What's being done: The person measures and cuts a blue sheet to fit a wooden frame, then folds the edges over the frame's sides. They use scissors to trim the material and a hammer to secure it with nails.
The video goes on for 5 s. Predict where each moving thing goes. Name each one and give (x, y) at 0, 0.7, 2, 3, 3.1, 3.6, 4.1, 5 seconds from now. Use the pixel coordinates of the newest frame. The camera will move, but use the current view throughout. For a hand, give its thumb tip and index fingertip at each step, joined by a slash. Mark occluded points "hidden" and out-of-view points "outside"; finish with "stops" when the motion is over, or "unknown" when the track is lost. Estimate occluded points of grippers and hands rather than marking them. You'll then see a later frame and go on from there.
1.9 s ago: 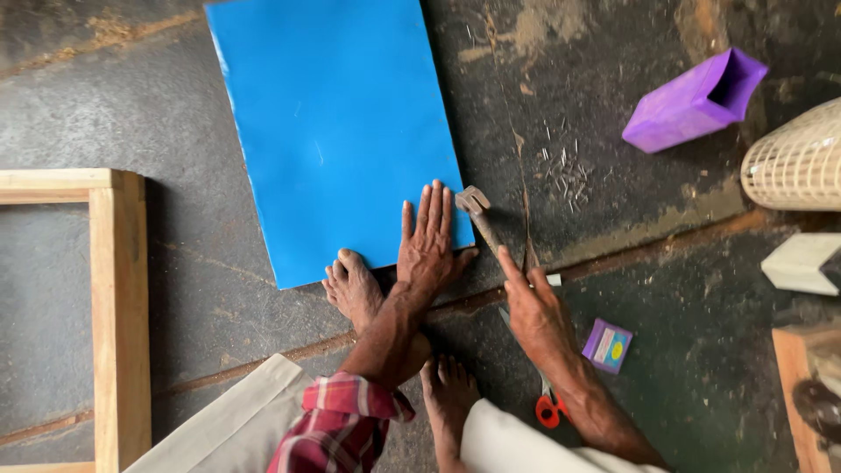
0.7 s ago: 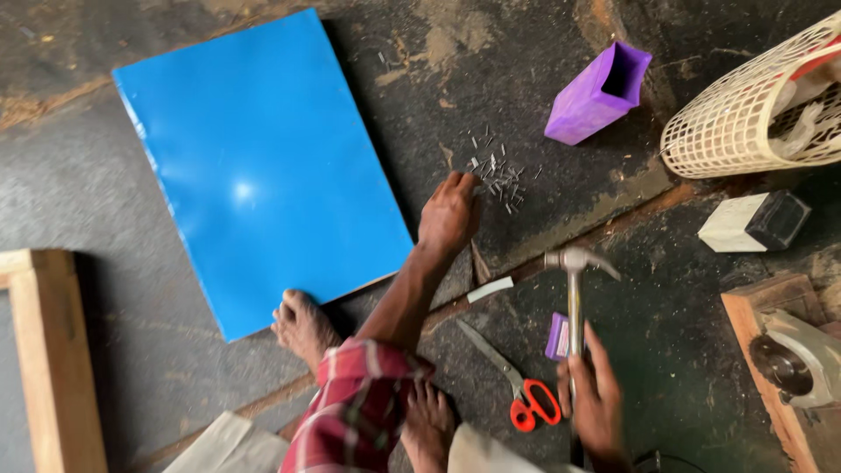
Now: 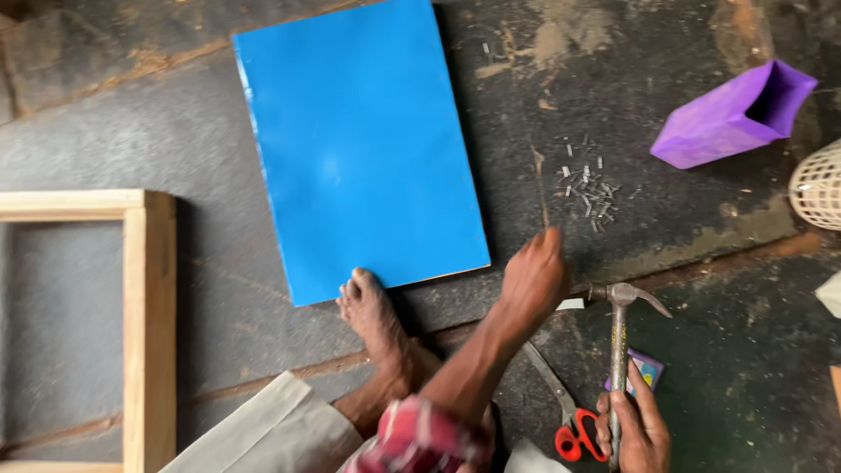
claw hammer: (619, 348) (585, 359) (518, 306) (522, 342) (503, 312) (514, 315) (503, 289) (533, 305)
left hand: (552, 258)/(552, 248) (454, 297)/(457, 284) (480, 272)/(476, 264) (450, 329)/(459, 280) (450, 330)/(459, 281) (465, 335)/(463, 281) (453, 338)/(458, 281) (442, 328)/(447, 279)
right hand: (615, 396)/(624, 361) (583, 402)/(593, 365) (537, 363)/(538, 320) (539, 384)/(539, 354) (525, 361)/(524, 323) (533, 366)/(533, 335) (523, 334)/(525, 291) (546, 362)/(548, 324)

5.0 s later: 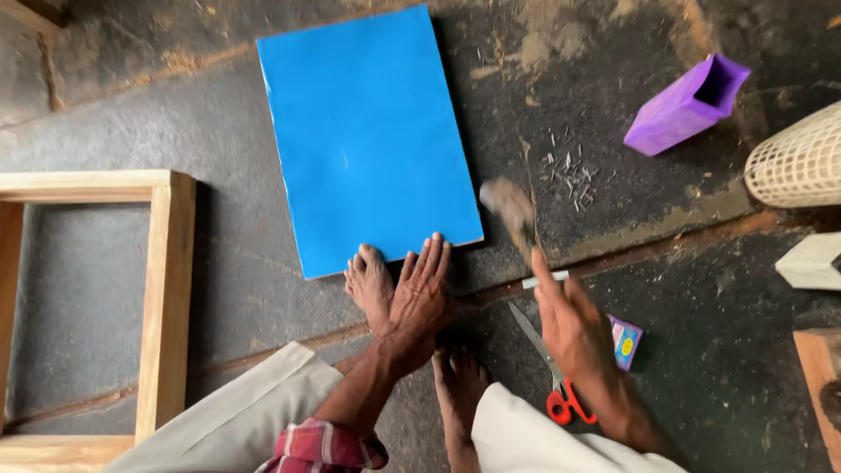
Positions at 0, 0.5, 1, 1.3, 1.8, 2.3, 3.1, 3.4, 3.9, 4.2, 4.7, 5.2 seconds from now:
claw hammer: (522, 236) (498, 256) (497, 275) (482, 332) (505, 287) (512, 243) (500, 254) (491, 321) (473, 334) (473, 334) (473, 334) hidden
frame covered with blue sheet: (371, 142) (371, 142) (371, 142) (371, 142) (371, 142) (371, 142) (371, 142) (371, 142) (381, 148) (399, 143) (385, 139) (378, 165)
left hand: (445, 289)/(449, 243) (444, 293)/(446, 246) (445, 291)/(448, 245) (346, 231)/(324, 206) (351, 228)/(320, 207) (461, 246)/(445, 194) (466, 247)/(448, 194) (439, 240)/(422, 198) (326, 239)/(315, 249) (366, 244)/(360, 253) (316, 128)/(272, 99) (320, 66)/(293, 49)
right hand: (535, 295)/(535, 257) (516, 300)/(518, 260) (509, 317)/(516, 281) (485, 367)/(487, 343) (522, 337)/(524, 295) (521, 294)/(523, 254) (518, 300)/(518, 261) (504, 356)/(505, 328) (496, 280)/(519, 245) (514, 226)/(534, 197) (583, 178)/(593, 154) (571, 164)/(572, 159)

